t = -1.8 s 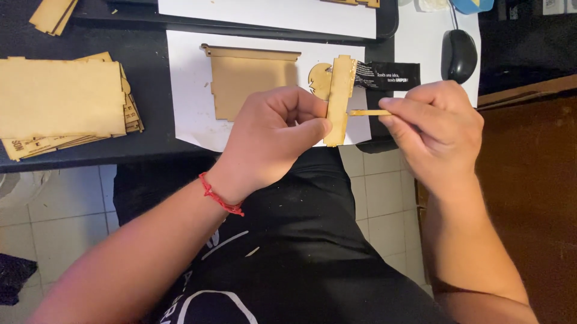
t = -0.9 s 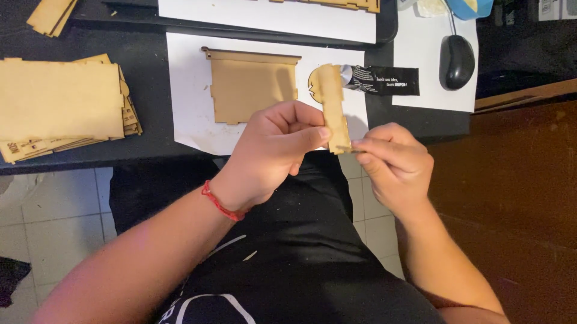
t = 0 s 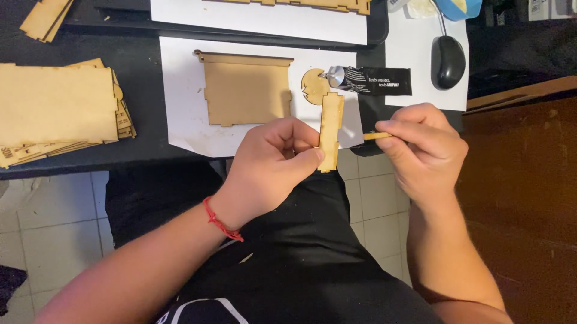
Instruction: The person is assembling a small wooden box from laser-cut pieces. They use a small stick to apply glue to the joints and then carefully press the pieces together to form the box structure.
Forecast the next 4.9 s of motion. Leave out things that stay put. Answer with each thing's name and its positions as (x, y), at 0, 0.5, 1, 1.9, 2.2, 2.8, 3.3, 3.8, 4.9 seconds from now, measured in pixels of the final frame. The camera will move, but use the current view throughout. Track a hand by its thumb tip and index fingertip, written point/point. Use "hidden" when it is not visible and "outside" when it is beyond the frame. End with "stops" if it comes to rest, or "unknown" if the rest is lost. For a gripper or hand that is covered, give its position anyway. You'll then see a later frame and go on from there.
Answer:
narrow wooden side piece: (330, 131) (331, 142) (326, 150) (328, 157) (328, 159) (329, 159) (252, 97) (263, 98) (202, 90)
thin wooden glue stick: (378, 136) (360, 121) (371, 118) (371, 114) (365, 123) (370, 116) (370, 94) (326, 91) (346, 100)
left hand: (318, 154)/(313, 157) (313, 163)/(309, 164) (298, 172)/(303, 172) (297, 178)/(299, 179) (298, 181)/(298, 183) (300, 181)/(303, 182) (248, 127)/(249, 120) (240, 117)/(250, 111) (193, 117)/(189, 111)
right hand: (380, 135)/(381, 124) (367, 117)/(369, 108) (383, 107)/(385, 104) (393, 105)/(393, 98) (391, 109)/(380, 105) (395, 100)/(386, 97) (388, 109)/(383, 98) (346, 100)/(336, 103) (229, 133)/(230, 104)

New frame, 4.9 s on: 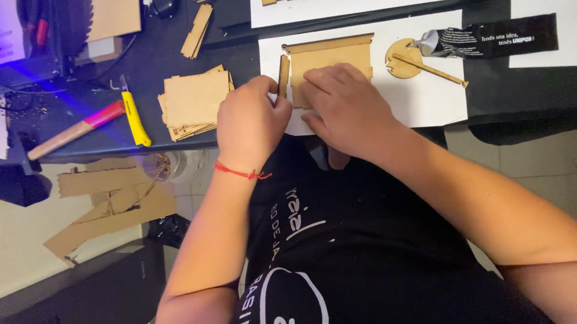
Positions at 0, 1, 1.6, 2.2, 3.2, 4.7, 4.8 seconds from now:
narrow wooden side piece: (283, 78) (288, 68) (289, 70) (293, 66) (287, 68) hidden hidden
wooden box panel with hinge wall: (330, 65) (330, 61) (334, 59) (318, 91) (320, 92) hidden hidden
left hand: (276, 101)/(274, 97) (285, 91)/(283, 86) (285, 91)/(286, 91) (288, 90)/(281, 106) (283, 94)/(284, 101) (270, 54)/(278, 26) (274, 56)/(274, 21)
right hand: (305, 114)/(305, 88) (318, 104)/(309, 94) (316, 104)/(312, 96) (324, 49)/(313, 60) (324, 54)/(307, 62) (292, 82)/(294, 81) (291, 81)/(294, 82)

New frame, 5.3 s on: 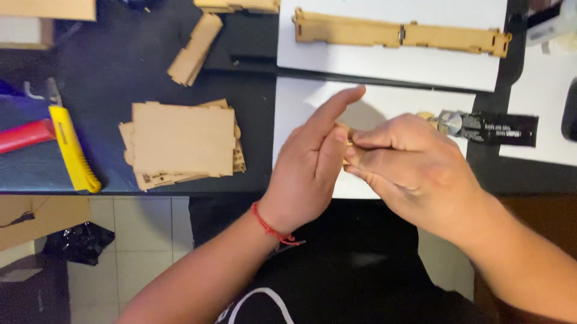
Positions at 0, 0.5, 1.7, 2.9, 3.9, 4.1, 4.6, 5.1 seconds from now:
wooden box panel with hinge wall: (348, 151) (342, 148) (343, 156) (348, 163) (343, 163) (342, 166) (343, 161) (340, 158)
left hand: (340, 130)/(358, 92) (290, 126)/(319, 92) (290, 141)/(292, 175) (333, 148)/(334, 128) (299, 169)/(337, 164) (302, 181)/(326, 180) (333, 168)/(338, 158) (326, 109)/(300, 139)
right hand: (348, 167)/(351, 157) (348, 167)/(351, 160) (350, 170)/(351, 163) stops

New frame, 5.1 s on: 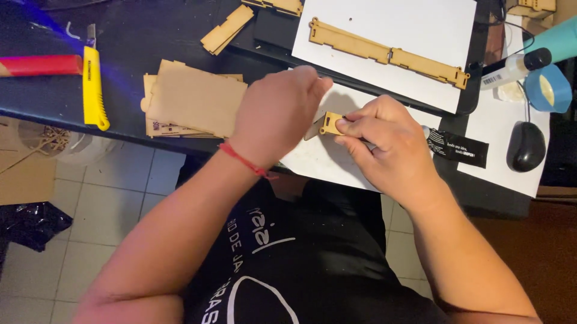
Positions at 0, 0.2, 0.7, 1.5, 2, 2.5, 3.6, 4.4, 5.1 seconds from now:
left hand: (327, 82)/(301, 107) (335, 103)/(313, 115) (327, 77)/(303, 97) (327, 98)/(329, 112) (340, 108)/(332, 114) (331, 101)/(312, 121) (329, 99)/(313, 108) (321, 113)/(328, 117) (334, 114)/(337, 116)

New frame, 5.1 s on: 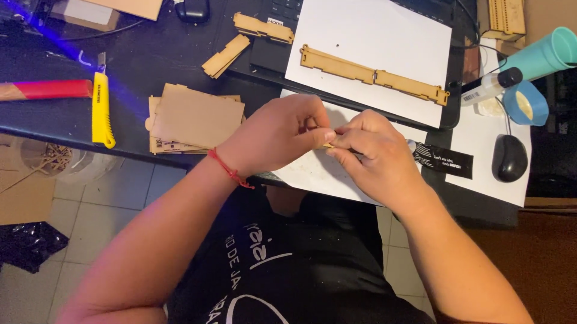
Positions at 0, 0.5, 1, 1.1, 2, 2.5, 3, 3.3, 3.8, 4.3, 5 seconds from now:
narrow wooden side piece: hidden (308, 144) (309, 146) (307, 141) (307, 144) (307, 146) (306, 148) (305, 149) hidden hidden (388, 160)
wooden box panel with hinge wall: (328, 144) (324, 140) (324, 141) (325, 137) (323, 136) (324, 138) (326, 136) (324, 138) (327, 138) (324, 137) (423, 195)
left hand: (323, 130)/(326, 132) (307, 99)/(285, 110) (322, 154)/(324, 117) (323, 142)/(326, 123) (314, 91)/(310, 123) (322, 123)/(305, 138) (317, 127)/(314, 137) (314, 125)/(310, 138) (322, 125)/(336, 120) (309, 122)/(334, 115) (426, 229)/(378, 101)
right hand: (329, 148)/(331, 146) (331, 150)/(333, 147) (329, 151)/(332, 148) (329, 150)/(333, 148) (331, 147)/(332, 144) (331, 147)/(333, 146) (332, 146)/(334, 145) (330, 147)/(333, 146) (328, 146)/(331, 144) (329, 146)/(332, 145) (418, 199)/(429, 202)

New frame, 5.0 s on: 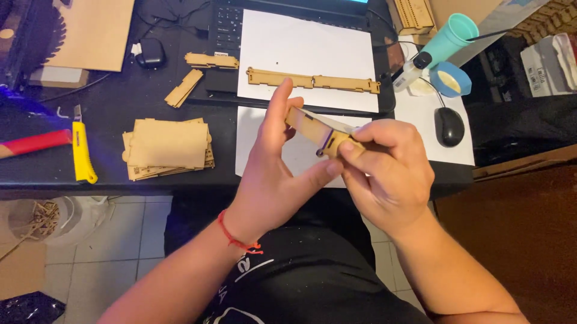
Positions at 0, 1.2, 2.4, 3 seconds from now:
narrow wooden side piece: (307, 125) (393, 234) (381, 297) (351, 268)
wooden box panel with hinge wall: (339, 145) (365, 236) (361, 315) (348, 320)
left hand: (341, 165)/(290, 84) (371, 277)/(402, 199) outside/(422, 245) (360, 295)/(363, 205)
right hand: (341, 151)/(347, 151) (377, 311)/(432, 169) outside/(368, 246) outside/(355, 207)

